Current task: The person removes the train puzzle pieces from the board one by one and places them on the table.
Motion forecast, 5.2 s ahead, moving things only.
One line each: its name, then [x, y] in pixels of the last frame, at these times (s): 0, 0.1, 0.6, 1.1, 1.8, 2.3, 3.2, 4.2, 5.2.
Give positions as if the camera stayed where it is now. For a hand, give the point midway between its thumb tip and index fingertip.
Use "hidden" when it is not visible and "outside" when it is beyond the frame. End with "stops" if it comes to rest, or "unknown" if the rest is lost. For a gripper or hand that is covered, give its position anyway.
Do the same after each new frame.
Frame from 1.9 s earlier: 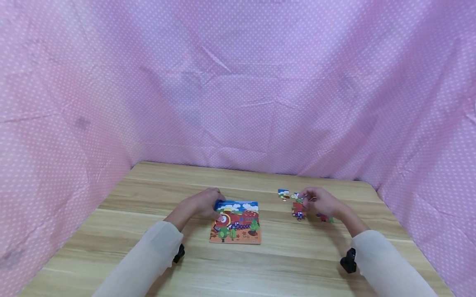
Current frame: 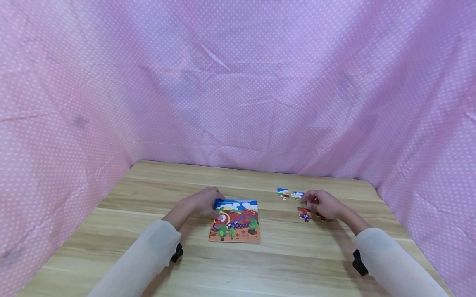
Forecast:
train-face puzzle piece: [222, 218] [222, 218] [222, 218] [222, 218] [222, 218] [222, 218] [221, 217] [234, 208] [284, 204]
left hand: [221, 210] [221, 210] [221, 212] [220, 214] [216, 215] [215, 216] [214, 220] [214, 220] [212, 216]
right hand: [305, 205] [303, 204] [284, 203] [256, 201] [230, 215] [223, 222] [223, 222] [239, 206] [288, 203]

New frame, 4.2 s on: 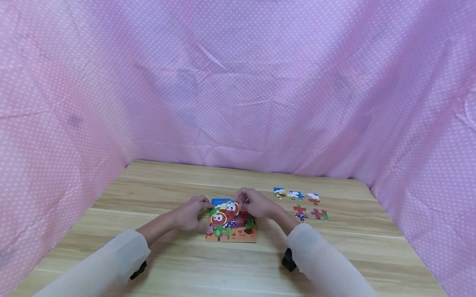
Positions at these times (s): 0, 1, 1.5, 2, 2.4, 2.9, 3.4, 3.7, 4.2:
train-face puzzle piece: [231, 208] [280, 204] [278, 208] stops
right hand: [236, 206] [285, 203] [281, 208] [281, 208] [280, 208] [278, 205] [257, 210] [241, 223] [238, 228]

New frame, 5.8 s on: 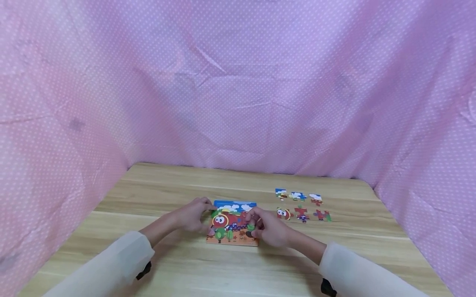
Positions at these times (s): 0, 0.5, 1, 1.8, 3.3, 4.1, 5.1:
orange corner puzzle piece with bush and rock: [251, 233] [252, 232] [276, 228] [323, 229] [334, 236] hidden [334, 238]
right hand: [247, 229] [254, 226] [279, 224] [327, 226] [335, 235] [289, 222] [235, 234]

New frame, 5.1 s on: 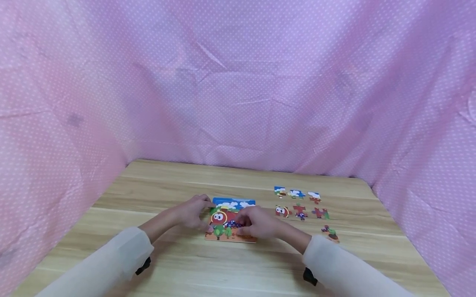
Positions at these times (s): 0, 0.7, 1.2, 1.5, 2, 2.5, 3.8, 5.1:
orange edge puzzle piece with tree and blue wheels: [231, 233] [230, 232] [231, 232] [231, 231] [233, 230] [244, 227] [295, 228] [307, 234]
right hand: [233, 230] [227, 233] [227, 234] [227, 233] [232, 227] [245, 222] [298, 222] [308, 230]

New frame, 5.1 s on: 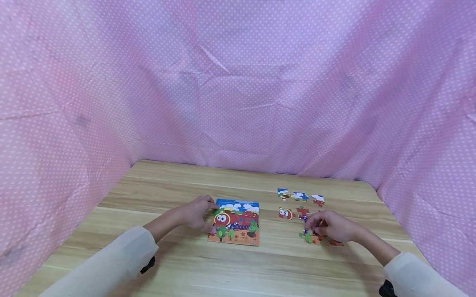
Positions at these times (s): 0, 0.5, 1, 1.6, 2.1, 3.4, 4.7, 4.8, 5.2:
orange corner puzzle piece with round green tree: [218, 235] [218, 235] [218, 235] [218, 235] [217, 233] [221, 231] [272, 223] [276, 222] [287, 228]
right hand: [312, 232] [305, 227] [274, 220] [231, 222] [219, 230] [222, 231] [271, 214] [276, 216] [288, 223]

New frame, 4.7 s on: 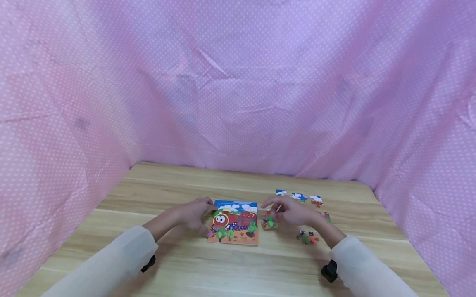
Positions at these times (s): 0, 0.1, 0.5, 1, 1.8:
orange corner puzzle piece with round green tree: [269, 223] [273, 222] [283, 228] [286, 234] [285, 237]
right hand: [268, 214] [273, 216] [285, 223] [286, 228] [285, 231]

